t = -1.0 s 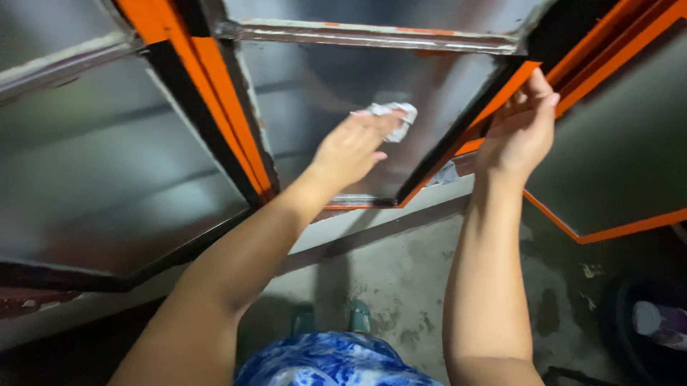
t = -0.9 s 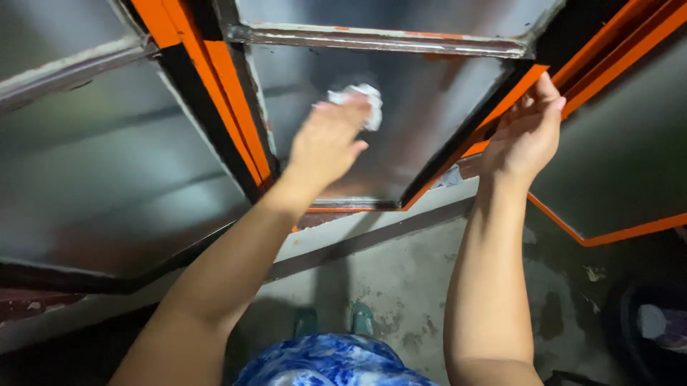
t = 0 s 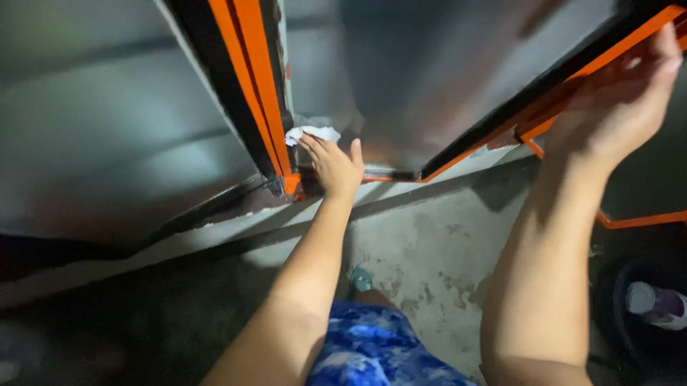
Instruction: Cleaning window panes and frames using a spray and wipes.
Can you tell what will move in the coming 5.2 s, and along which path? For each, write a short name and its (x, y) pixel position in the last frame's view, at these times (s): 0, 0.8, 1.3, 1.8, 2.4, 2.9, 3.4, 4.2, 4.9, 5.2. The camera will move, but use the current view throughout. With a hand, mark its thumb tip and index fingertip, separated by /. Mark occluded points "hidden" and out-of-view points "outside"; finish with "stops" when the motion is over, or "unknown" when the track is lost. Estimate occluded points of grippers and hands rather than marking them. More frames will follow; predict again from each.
crumpled white wipe: (311, 135) (343, 149) (340, 66) (405, 169) (416, 40) (404, 36) outside (460, 138) (441, 123) (408, 171)
left hand: (359, 144)/(316, 131) (311, 146)/(335, 127) (327, 66)/(342, 51) (384, 152)/(419, 150) outside outside outside outside (309, 168)/(324, 130) (284, 188)/(302, 159)
right hand: (673, 73)/(650, 22) (647, 75)/(625, 33) (594, 68)/(574, 30) (405, 185)/(424, 141) (364, 63)/(424, 40) (356, 62)/(423, 43) (378, 18)/outside (429, 131)/(444, 128) (415, 117)/(442, 117) (394, 163)/(388, 157)

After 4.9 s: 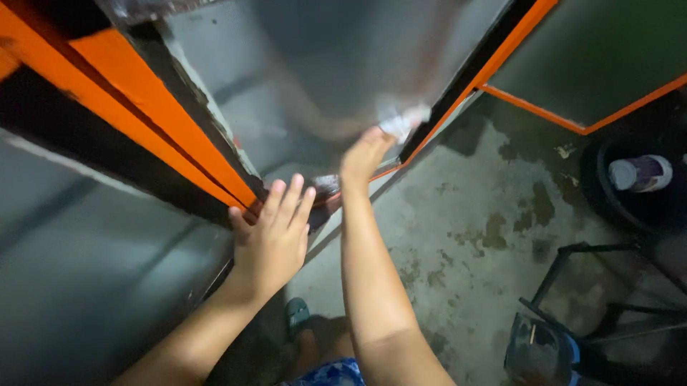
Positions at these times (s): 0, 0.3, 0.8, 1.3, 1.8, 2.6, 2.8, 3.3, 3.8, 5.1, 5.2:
crumpled white wipe: (403, 122) (389, 163) (388, 152) (332, 179) (315, 165) (420, 74) (321, 161) (296, 125) (410, 66) (380, 172) (419, 198)
left hand: (308, 223)/(307, 188) (293, 246)/(298, 215) (275, 264)/(284, 232) (276, 255)/(284, 229) (273, 259)/(287, 234) (276, 249)/(279, 225) (280, 248)/(261, 226) (286, 250)/(267, 233) (296, 256)/(277, 243) (331, 259)/(317, 236) (345, 253)/(334, 223)
right hand: (378, 129)/(401, 114) (375, 162)/(366, 157) (386, 144)/(366, 137) (323, 174)/(331, 167) (301, 176)/(334, 151) (369, 112)/(411, 90) (299, 178)/(325, 145) (270, 161)/(293, 109) (365, 98)/(425, 52) (375, 197)/(368, 178) (417, 210)/(411, 185)

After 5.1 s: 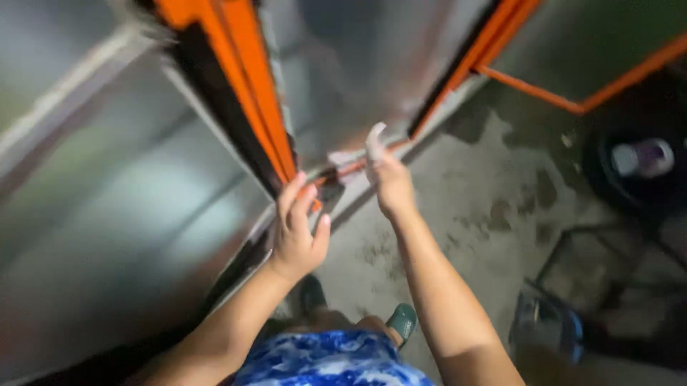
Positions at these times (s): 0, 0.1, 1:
crumpled white wipe: (375, 142) (414, 163) outside
left hand: (329, 219)/(316, 192) (343, 213)/(332, 181) outside
right hand: (370, 166)/(363, 147) (413, 173)/(406, 150) outside

